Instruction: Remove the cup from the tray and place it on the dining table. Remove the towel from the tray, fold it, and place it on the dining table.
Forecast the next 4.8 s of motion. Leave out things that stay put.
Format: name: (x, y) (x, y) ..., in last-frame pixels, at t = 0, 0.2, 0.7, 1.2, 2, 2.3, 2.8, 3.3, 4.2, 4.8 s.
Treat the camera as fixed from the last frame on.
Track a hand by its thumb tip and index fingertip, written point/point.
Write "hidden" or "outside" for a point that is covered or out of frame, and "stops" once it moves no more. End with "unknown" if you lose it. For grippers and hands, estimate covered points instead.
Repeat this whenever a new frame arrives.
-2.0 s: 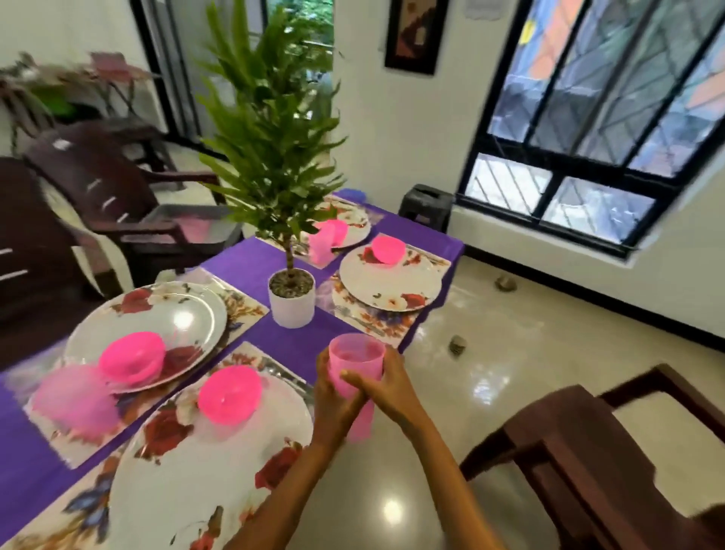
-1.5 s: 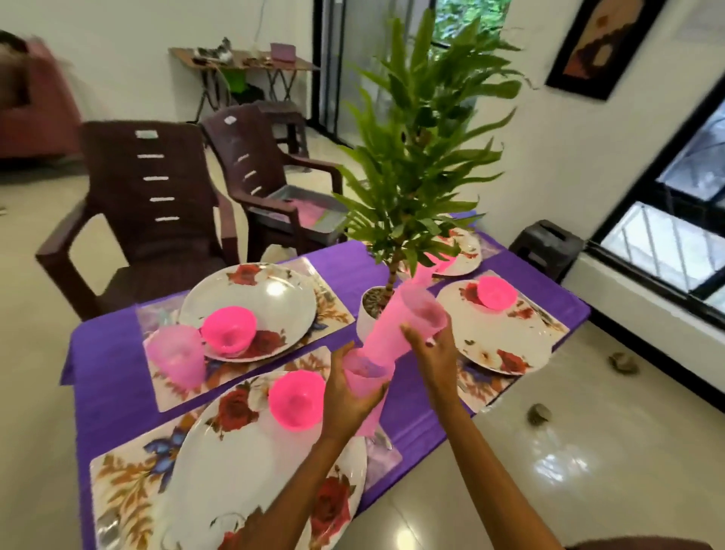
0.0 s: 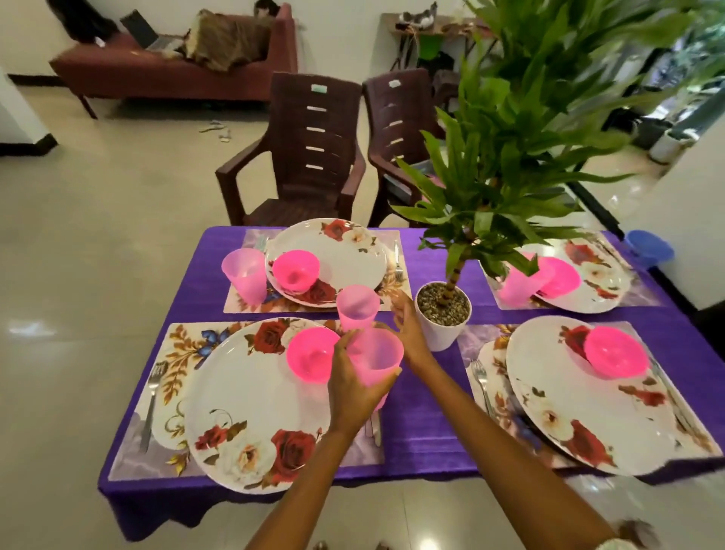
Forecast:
translucent pink plastic cup: (375, 361) (422, 359) (644, 369) outside (650, 314) (643, 315) (640, 317) (640, 317) hidden hidden
left hand: (401, 368)/(360, 328) (449, 367)/(409, 322) (688, 394)/(640, 331) outside/(714, 295) (633, 303)/(631, 294) (625, 301)/(623, 295) outside outside (671, 238)/(663, 238) (578, 181)/(582, 181)
right hand: (369, 328)/(391, 300) (448, 327)/(438, 321) (666, 384)/(664, 362) (715, 347)/outside (644, 331)/(653, 306) (641, 331)/(647, 303) outside outside (684, 236)/(671, 232) (581, 179)/(569, 181)

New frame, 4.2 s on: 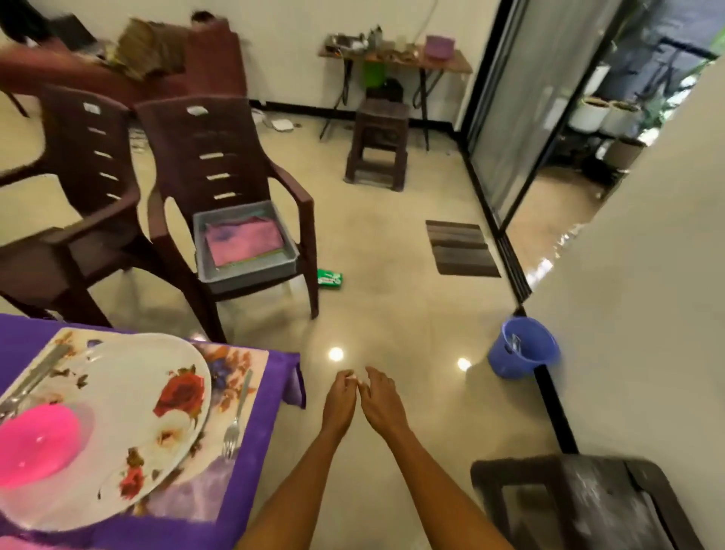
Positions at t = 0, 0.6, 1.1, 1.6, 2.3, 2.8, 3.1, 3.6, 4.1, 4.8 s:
pink and purple towel: (242, 240) (242, 240) (242, 240) (242, 240) (242, 240) (245, 231) (246, 222) (252, 240) (249, 249) (248, 252)
left hand: (351, 379)/(355, 373) (315, 261)/(323, 261) (274, 226)/(278, 225) (253, 223)/(251, 218) (252, 254)/(252, 252) (250, 249)/(251, 246) (248, 241)/(250, 236) (235, 260)/(229, 266) (241, 265)/(232, 275) (255, 266)/(237, 278)
right hand: (362, 381)/(367, 366) (322, 258)/(320, 257) (279, 226)/(278, 233) (260, 206)/(258, 211) (241, 215)/(240, 218) (239, 209)/(240, 210) (243, 198)/(243, 198) (233, 220)/(234, 219) (249, 231)/(252, 229) (256, 228)/(251, 228)

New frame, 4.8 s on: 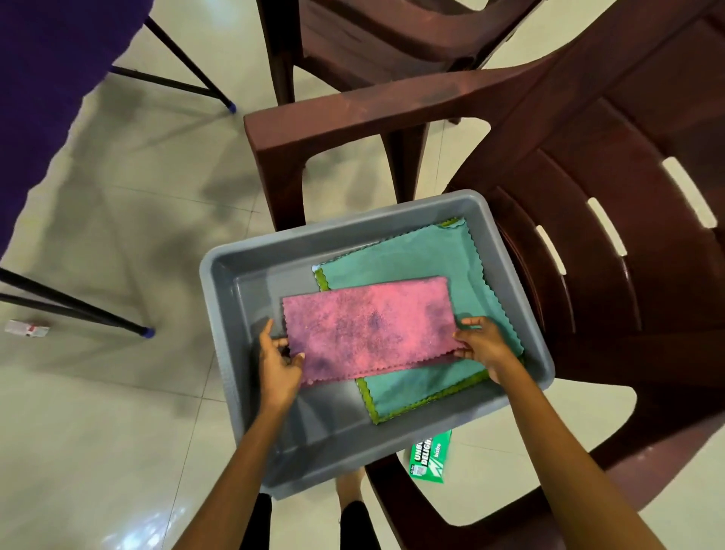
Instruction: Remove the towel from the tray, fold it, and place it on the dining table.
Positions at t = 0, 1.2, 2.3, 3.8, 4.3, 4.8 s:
pink and purple towel: (369, 329) (333, 325) (328, 337) (329, 346) (331, 337) (329, 336)
left hand: (304, 356)/(274, 319) (312, 317)/(325, 312) (308, 344)/(301, 309) (291, 325)/(302, 320) (285, 309)/(295, 297) (293, 321)/(281, 288)
right hand: (454, 338)/(460, 325) (344, 347)/(342, 327) (346, 323)/(344, 293) (336, 316)/(319, 300) (348, 302)/(368, 300) (350, 316)/(367, 324)

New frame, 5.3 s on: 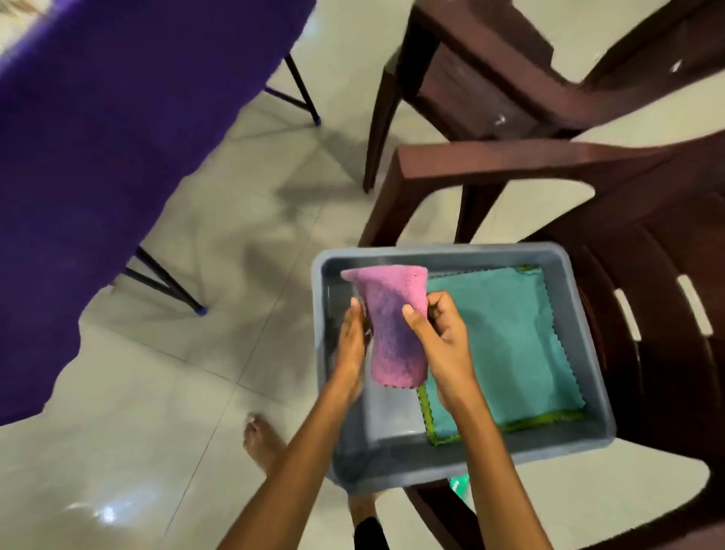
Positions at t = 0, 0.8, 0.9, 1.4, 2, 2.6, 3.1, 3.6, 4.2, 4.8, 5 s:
pink and purple towel: (394, 322) (21, 71) (7, 7) outside outside outside outside outside hidden hidden hidden
left hand: (364, 293)/(375, 306) outside outside outside outside outside (223, 127)/(252, 123) (412, 417)/(410, 388) (432, 400)/(428, 385) (436, 364)/(420, 350) (441, 358)/(433, 359)
right hand: (402, 309)/(411, 317) outside outside outside outside outside (230, 129)/(260, 151) (477, 475)/(473, 439) (528, 432)/(520, 410) (491, 373)/(484, 357) (505, 369)/(499, 352)

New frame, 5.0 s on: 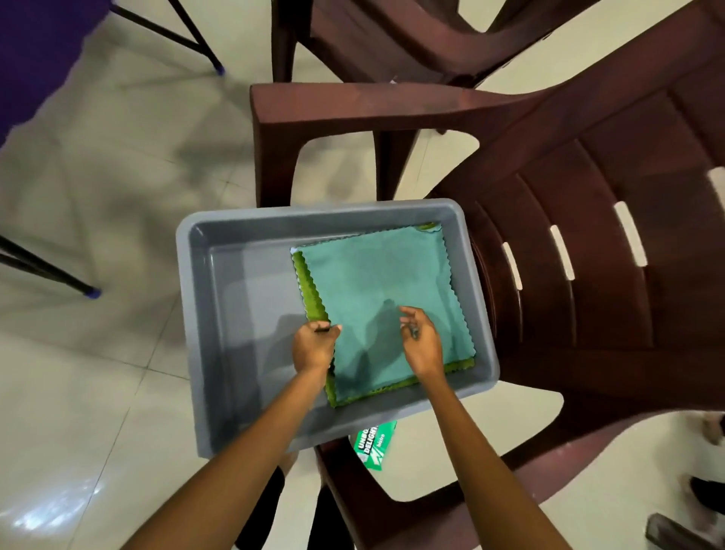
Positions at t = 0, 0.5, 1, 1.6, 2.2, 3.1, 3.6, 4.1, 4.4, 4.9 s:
teal towel: (385, 306) (341, 302) (343, 304) (357, 368) (339, 318) (339, 322) (342, 321) (306, 325) stops
left hand: (340, 323)/(333, 325) (273, 330)/(272, 330) (281, 318)/(281, 326) (259, 348)/(262, 352) (257, 309)/(256, 311) (281, 345)/(260, 320) (325, 288)/(328, 285) (257, 310)/(279, 313) (267, 310)/(267, 309) (293, 320)/(291, 306)
right hand: (404, 329)/(398, 312) (417, 309)/(421, 297) (405, 301)/(409, 302) (441, 315)/(446, 297) (410, 303)/(423, 293) (400, 314)/(416, 313) (391, 308)/(397, 302) (270, 356)/(282, 314) (317, 331)/(320, 309) (316, 306)/(328, 311)

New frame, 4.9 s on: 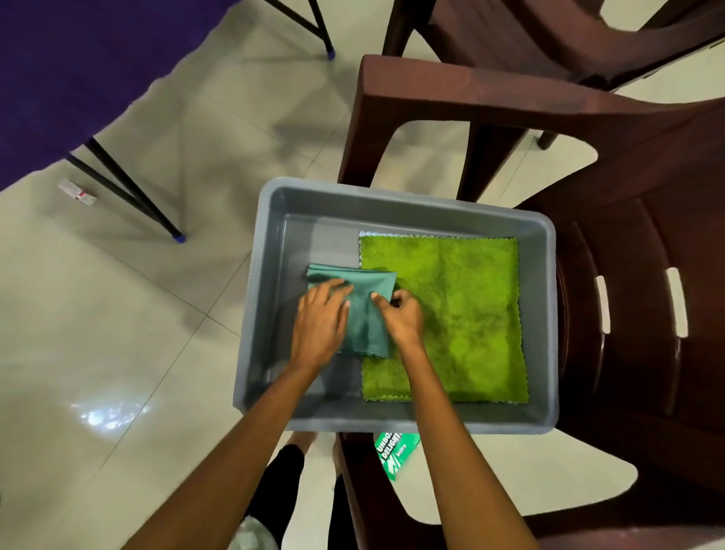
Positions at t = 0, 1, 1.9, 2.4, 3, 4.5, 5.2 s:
teal towel: (356, 310) outside outside outside outside outside outside
left hand: (347, 302)/(348, 288) outside outside outside outside outside outside
right hand: (371, 294)/(382, 302) outside outside outside outside outside outside

